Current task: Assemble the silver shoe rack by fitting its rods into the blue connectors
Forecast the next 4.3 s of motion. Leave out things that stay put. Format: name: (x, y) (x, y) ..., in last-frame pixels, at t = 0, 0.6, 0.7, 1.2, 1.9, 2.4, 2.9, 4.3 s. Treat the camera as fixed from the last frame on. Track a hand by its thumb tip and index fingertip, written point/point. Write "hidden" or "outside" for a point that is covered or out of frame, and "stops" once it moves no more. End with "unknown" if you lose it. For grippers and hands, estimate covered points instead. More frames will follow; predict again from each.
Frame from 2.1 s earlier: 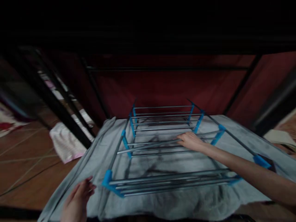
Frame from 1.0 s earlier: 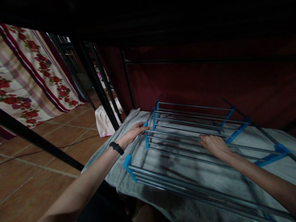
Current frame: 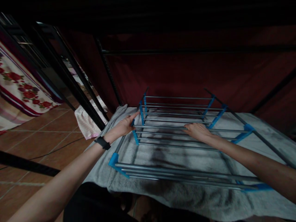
right hand: (184, 130)/(187, 132) (222, 126)/(216, 122) (241, 126)/(233, 123) (261, 132)/(252, 131) (245, 126)/(236, 127) (171, 125)/(166, 124) (144, 130)/(144, 129) (145, 128)/(145, 127)

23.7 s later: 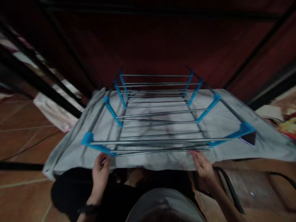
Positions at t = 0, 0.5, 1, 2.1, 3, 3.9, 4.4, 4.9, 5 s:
silver metal rod: (160, 151) (163, 152) (163, 148) (161, 147) (163, 145) (160, 147) (162, 149) (165, 151) (165, 151)
left hand: (110, 158)/(106, 155) (111, 162)/(108, 156) (136, 168)/(140, 159) (202, 142)/(205, 143) (205, 144)/(212, 143) (201, 144)/(210, 145) unknown
right hand: (193, 156)/(189, 154) (163, 155)/(159, 152) (167, 148)/(162, 145) (171, 160)/(163, 154) (212, 142)/(211, 141) (210, 146)/(209, 140) unknown

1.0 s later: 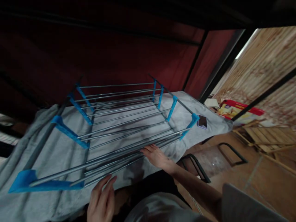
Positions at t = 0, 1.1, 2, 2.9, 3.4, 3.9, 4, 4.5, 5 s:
left hand: (110, 191)/(114, 178) (172, 138)/(175, 138) (175, 139)/(180, 137) (172, 140)/(179, 138) unknown
right hand: (144, 155)/(140, 153) (150, 165)/(142, 162) (180, 136)/(180, 135) (180, 140)/(178, 135) unknown

